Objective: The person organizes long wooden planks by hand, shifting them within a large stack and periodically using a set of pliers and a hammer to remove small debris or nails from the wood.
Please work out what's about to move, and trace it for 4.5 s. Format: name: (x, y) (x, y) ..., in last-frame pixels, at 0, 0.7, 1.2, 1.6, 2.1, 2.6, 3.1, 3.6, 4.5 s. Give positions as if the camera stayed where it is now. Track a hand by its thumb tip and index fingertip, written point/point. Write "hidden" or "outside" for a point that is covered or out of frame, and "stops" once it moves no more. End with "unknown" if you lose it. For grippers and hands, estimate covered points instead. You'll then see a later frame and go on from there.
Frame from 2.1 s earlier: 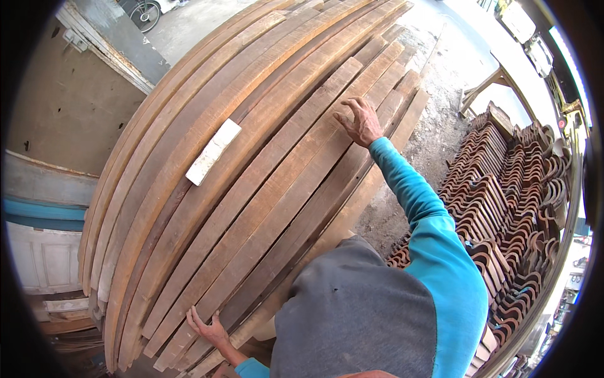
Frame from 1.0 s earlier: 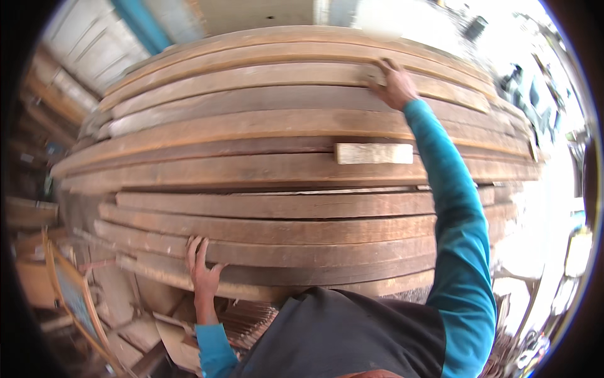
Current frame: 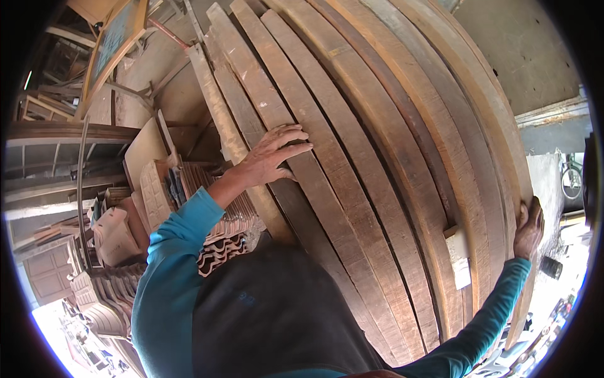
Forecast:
pale tan wooden plank: (500, 146) (454, 179) (325, 277) (318, 278) (322, 264) (329, 262) (323, 258) stops
gray wooden plank with a whitish end: (475, 151) (475, 151) (475, 151) (475, 151) (475, 151) (475, 151) (475, 151) (475, 151) (495, 170)
left hand: (288, 175)/(310, 146) (448, 183)/(444, 174) (306, 265)/(315, 258) (290, 240)/(295, 231) (294, 224)/(295, 228) (299, 226)/(291, 230) (309, 244)/(298, 239) (310, 245)/(299, 244) (338, 255)/(335, 249)
right hand: (524, 207)/(536, 196) (435, 307)/(469, 298) (338, 335)/(371, 329) (329, 317)/(356, 312) (336, 310)/(362, 313) (345, 308)/(367, 312) (456, 282)/(466, 282) (491, 234)/(505, 232) (506, 259)/(524, 262)

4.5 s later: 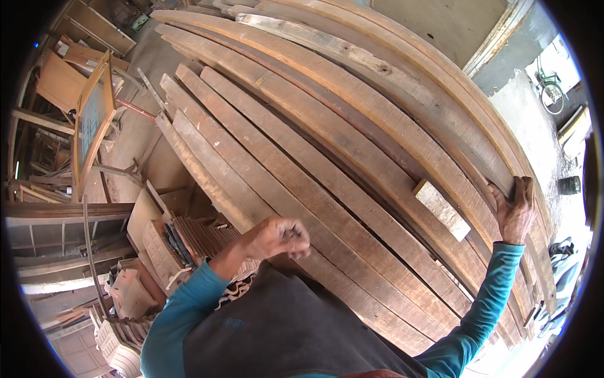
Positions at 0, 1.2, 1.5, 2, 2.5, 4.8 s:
gray wooden plank with a whitish end: (442, 113) (359, 214) (359, 202) (365, 207) (369, 214) (362, 211)
orange-brown wooden plank: (440, 119) (440, 119) (440, 119) (440, 119) (440, 119) (411, 141)
left hand: (307, 245)/(307, 242) (338, 205)/(332, 211) (318, 189)/(326, 152) (312, 180)/(323, 150) (313, 179)/(326, 152) (373, 114)/(372, 112)
right hand: (494, 188)/(515, 180) (421, 283)/(443, 269) (415, 277)/(441, 255) (418, 277)/(438, 257) (414, 279)/(436, 262) (476, 298)/(504, 286)

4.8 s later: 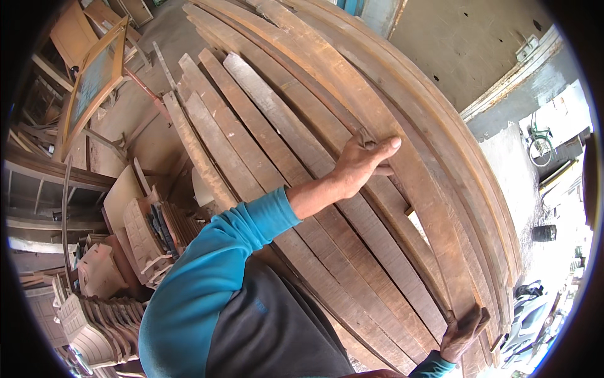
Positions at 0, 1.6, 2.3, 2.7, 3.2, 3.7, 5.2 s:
orange-brown wooden plank: (411, 170) (350, 265) (319, 217) (351, 264) (360, 276) (348, 272) (317, 261)
left hand: (395, 141)/(390, 139) (285, 223)/(280, 210) (306, 228)/(311, 209) (285, 220)/(298, 203) (285, 209)/(308, 196) (258, 199)/(279, 181) (237, 175)/(257, 167)
right hand: (452, 314)/(478, 304) (396, 326)/(414, 317) (399, 330)/(423, 323) (391, 328)/(417, 323) (384, 324)/(411, 319) (373, 319)/(398, 314) (368, 329)/(382, 322)

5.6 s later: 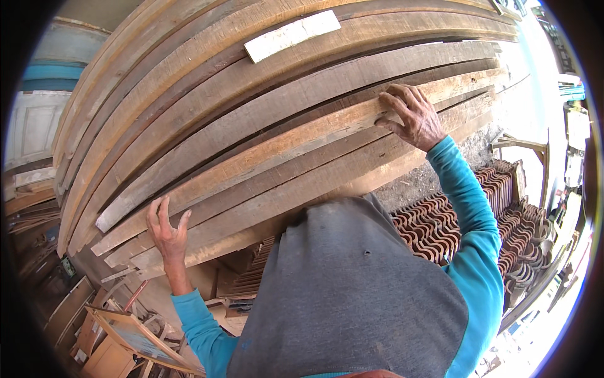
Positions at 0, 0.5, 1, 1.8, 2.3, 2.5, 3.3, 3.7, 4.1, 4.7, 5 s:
orange-brown wooden plank: (276, 151) (275, 149) (262, 152) (181, 194) stops
brown wooden plank with a notched end: outside outside outside outside outside outside outside (211, 9) (242, 84) (279, 159) (290, 166)
left hand: (184, 213)/(167, 198) (182, 213)/(167, 192) (184, 211)/(163, 189) (196, 202)/(166, 187) (199, 206)/(167, 187) (202, 204)/(168, 189) (173, 186)/(141, 167) (135, 60)/(162, 46) (207, 163)/(214, 133) (269, 200)/(286, 196) (261, 218)/(254, 227)
right hand: (383, 122)/(383, 95) (386, 119)/(377, 88) (376, 119)/(375, 85) outside outside outside outside (225, 40)/(249, 6) (374, 157)/(382, 92) (367, 171)/(362, 136) (366, 173)/(357, 141)

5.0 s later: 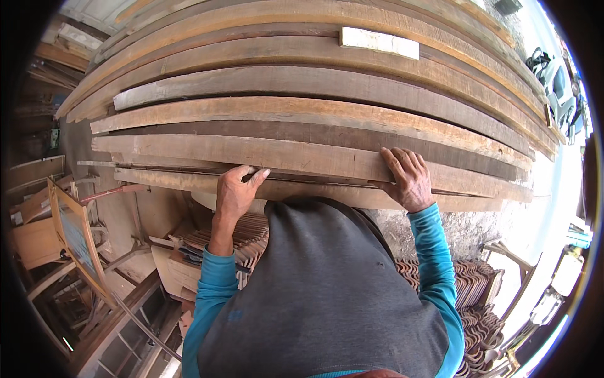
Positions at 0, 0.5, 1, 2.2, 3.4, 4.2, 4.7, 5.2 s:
brown wooden plank with a notched end: (307, 158) (305, 150) (302, 143) (254, 127) (289, 139) (325, 130) (337, 131) (277, 148)
left hand: (269, 171)/(256, 177) (254, 158)/(245, 159) (256, 156)/(249, 155) (126, 161)/(132, 168) (114, 174)/(119, 188) (250, 158)/(241, 114) (259, 157)/(243, 114) (259, 158)/(245, 116)
right hand: (378, 183)/(386, 148) (384, 167)/(389, 144) (389, 165)/(390, 145) (327, 155)/(333, 124) (293, 155)/(314, 116) (430, 125)/(452, 125) (448, 120)/(465, 110) (431, 102)/(441, 97)

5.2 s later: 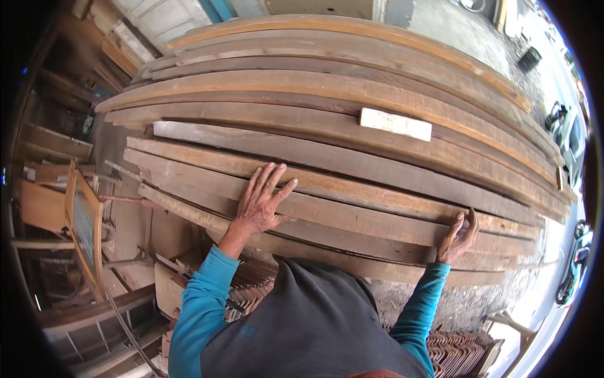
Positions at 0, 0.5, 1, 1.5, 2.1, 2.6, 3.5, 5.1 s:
gray-brown wooden plank: (359, 51) (359, 51) (354, 55) (347, 56) (351, 141) (313, 235) (343, 239) (257, 221)
golden-edged wooden plank: (368, 30) (368, 30) (368, 30) (368, 30) (368, 30) (368, 30) (368, 30) (345, 28)
right hand: (462, 213)/(472, 209) (399, 91)/(408, 73) (378, 68)/(379, 45) (398, 81)/(400, 48) (423, 235)/(453, 200) (373, 270)/(384, 238) (390, 252)/(414, 235) (399, 41)/(399, 21)

